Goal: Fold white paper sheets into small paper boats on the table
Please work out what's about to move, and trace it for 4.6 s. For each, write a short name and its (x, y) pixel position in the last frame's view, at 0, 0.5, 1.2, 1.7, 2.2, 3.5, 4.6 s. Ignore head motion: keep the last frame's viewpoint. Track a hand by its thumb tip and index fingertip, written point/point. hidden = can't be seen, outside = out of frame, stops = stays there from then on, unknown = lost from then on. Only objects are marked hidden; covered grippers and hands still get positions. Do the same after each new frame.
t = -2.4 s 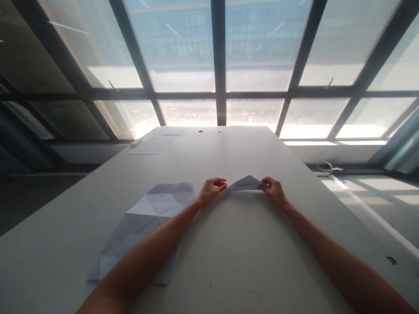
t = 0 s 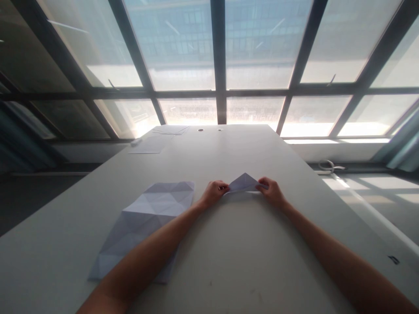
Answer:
left hand: (230, 188)/(230, 192) (224, 188)/(229, 185) (232, 189)/(232, 189) (225, 185)/(226, 181) stops
right hand: (256, 186)/(257, 185) (258, 183)/(259, 183) (259, 183)/(259, 183) (258, 184)/(259, 183) (256, 183)/(258, 183) (263, 179)/(255, 182) (259, 181)/(256, 178)

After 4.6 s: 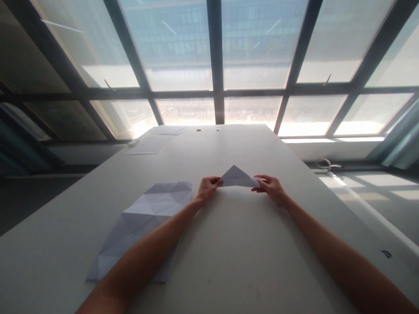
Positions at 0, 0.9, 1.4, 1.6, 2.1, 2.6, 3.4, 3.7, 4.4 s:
small folded white paper: (236, 178) (235, 176) (234, 175) (234, 175) (235, 175) (236, 177) (239, 175) (239, 177) (240, 188)
left hand: (224, 181)/(225, 180) (224, 180)/(224, 179) (224, 180)/(224, 178) (224, 180)/(224, 178) (224, 180)/(224, 179) (225, 181)/(225, 180) (227, 183)/(228, 182) (227, 183)/(228, 183) (232, 197)/(239, 191)

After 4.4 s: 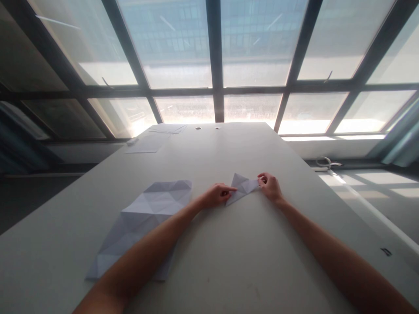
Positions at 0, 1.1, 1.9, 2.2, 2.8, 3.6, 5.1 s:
right hand: (258, 179)/(257, 178) (248, 190)/(252, 180) (232, 208)/(236, 183) (233, 203)/(240, 182) (249, 187)/(251, 177) (247, 189)/(248, 179) (246, 191)/(244, 181)

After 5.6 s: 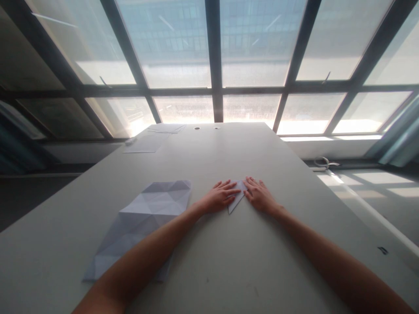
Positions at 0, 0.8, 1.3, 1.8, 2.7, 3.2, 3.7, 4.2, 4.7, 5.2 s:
small folded white paper: (237, 194) (237, 193) (237, 191) (232, 186) (238, 186) (240, 184) (237, 189) (237, 193) stops
left hand: (235, 198)/(242, 192) (235, 198)/(241, 190) (234, 196)/(240, 189) (224, 182)/(229, 175) (229, 190)/(233, 180) (229, 186)/(232, 181) (227, 185)/(230, 173) (233, 192)/(239, 185) (238, 202)/(239, 184) (237, 202)/(245, 189)
right hand: (245, 192)/(243, 181) (246, 190)/(245, 180) (251, 186)/(250, 176) (241, 194)/(242, 183) (242, 191)/(242, 185) (248, 182)/(254, 171) (248, 185)/(239, 180) (244, 193)/(236, 186) (238, 199)/(238, 183) (241, 193)/(238, 183)

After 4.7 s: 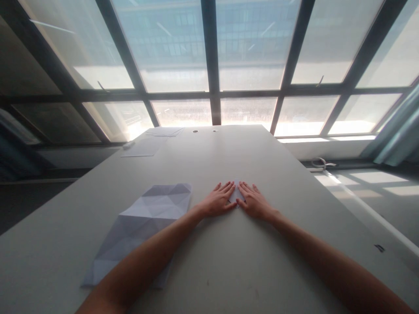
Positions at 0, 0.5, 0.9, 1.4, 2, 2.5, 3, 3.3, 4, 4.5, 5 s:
left hand: (237, 204)/(238, 185) (237, 204)/(244, 191) (236, 203)/(243, 197) (237, 203)/(243, 192) (233, 197)/(234, 196) (237, 201)/(237, 186) (226, 190)/(226, 181) (231, 197)/(235, 186) (234, 200)/(240, 189) (233, 200)/(239, 190) unknown
right hand: (238, 200)/(237, 185) (240, 195)/(237, 185) (245, 190)/(246, 181) (242, 193)/(240, 181) (241, 195)/(240, 184) stops

